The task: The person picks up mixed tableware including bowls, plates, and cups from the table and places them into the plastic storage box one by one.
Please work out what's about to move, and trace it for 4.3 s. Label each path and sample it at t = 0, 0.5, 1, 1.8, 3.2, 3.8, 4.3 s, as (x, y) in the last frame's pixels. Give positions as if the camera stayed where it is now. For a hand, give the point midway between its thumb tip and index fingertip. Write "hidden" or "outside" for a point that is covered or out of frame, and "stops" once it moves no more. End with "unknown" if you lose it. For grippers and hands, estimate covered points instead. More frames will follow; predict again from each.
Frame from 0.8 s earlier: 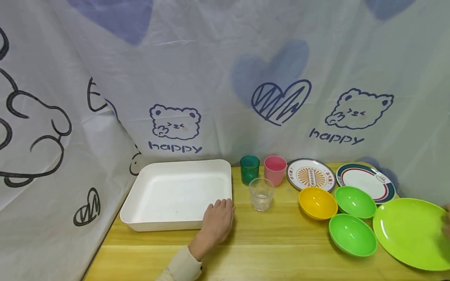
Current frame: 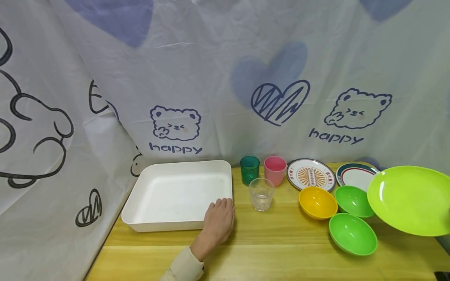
lime green plate: hidden (381, 190) (348, 185) (312, 178) (268, 182) (260, 182) (220, 184)
left hand: (230, 205) (230, 205) (230, 206) (228, 206) (238, 181) (235, 177) (200, 177)

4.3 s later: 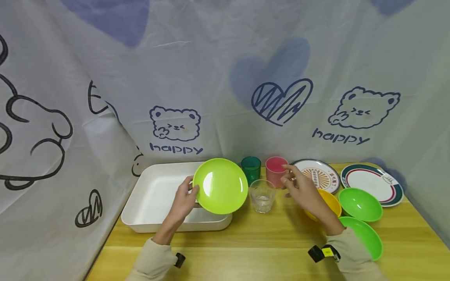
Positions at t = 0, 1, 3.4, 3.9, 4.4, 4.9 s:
lime green plate: (220, 186) (165, 201) stops
white plate with teal and red rim: (372, 184) (372, 184) (395, 173) (404, 149) (402, 152) (383, 158)
left hand: (200, 178) (148, 195) (149, 182) (136, 163) (138, 162) (150, 163)
right hand: (278, 171) (333, 166) (415, 174) (434, 153) (434, 171) (405, 173)

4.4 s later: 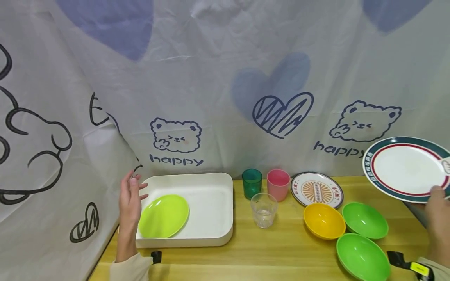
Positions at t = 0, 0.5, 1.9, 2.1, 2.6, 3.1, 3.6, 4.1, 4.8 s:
white plate with teal and red rim: (409, 169) (388, 178) (330, 177) (323, 178) (304, 183) (285, 190) (273, 200) (264, 211) (254, 210)
left hand: (138, 173) (149, 174) (182, 176) (187, 177) (201, 180) (215, 185) (228, 191) (236, 197) (229, 195)
right hand: (440, 185) (410, 187) (350, 177) (345, 177) (327, 175) (305, 179) (291, 183) (280, 190) (273, 190)

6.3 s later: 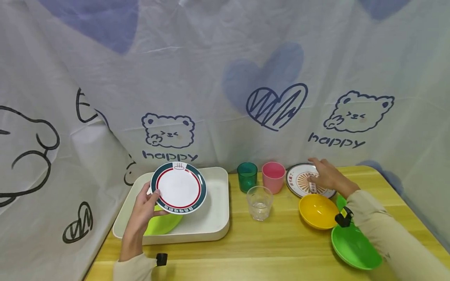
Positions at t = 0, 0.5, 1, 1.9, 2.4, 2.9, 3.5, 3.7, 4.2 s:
white plate with teal and red rim: (179, 187) (167, 195) (160, 203) (157, 209) (159, 212) stops
white plate with orange sunburst: (311, 181) (311, 181) (312, 183) (313, 180) (317, 175) (332, 170) (354, 163) (364, 163) (380, 166)
left hand: (161, 182) (150, 187) (143, 193) (143, 202) (146, 210) (145, 198) (154, 180) (156, 175) (155, 170)
right hand: (301, 167) (310, 173) (315, 177) (318, 178) (323, 161) (337, 152) (376, 154) (389, 159) (407, 171)

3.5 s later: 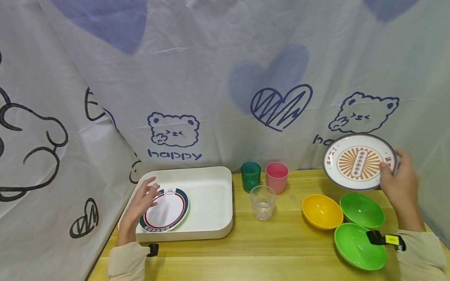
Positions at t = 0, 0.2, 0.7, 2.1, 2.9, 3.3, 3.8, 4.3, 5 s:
white plate with orange sunburst: (360, 162) (370, 164) (386, 170) (342, 169) (313, 176) (301, 180) (287, 188) (272, 201) (260, 208)
left hand: (159, 179) (160, 174) (160, 168) (186, 169) (202, 172) (213, 175) (224, 179) (236, 186) (235, 190)
right hand: (381, 155) (395, 161) (413, 173) (365, 167) (333, 166) (319, 167) (303, 171) (285, 179) (278, 185)

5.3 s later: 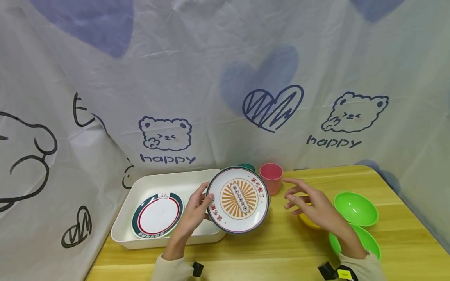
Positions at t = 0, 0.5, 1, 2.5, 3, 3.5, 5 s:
white plate with orange sunburst: (238, 200) (204, 186) (178, 189) (156, 209) hidden hidden (159, 215)
green bowl: (356, 209) (356, 209) (356, 209) (355, 210) (365, 204) (375, 197) (366, 179)
left hand: (214, 187) (183, 180) (159, 184) (138, 203) unknown
right hand: (280, 187) (310, 179) (350, 180) (361, 205) unknown

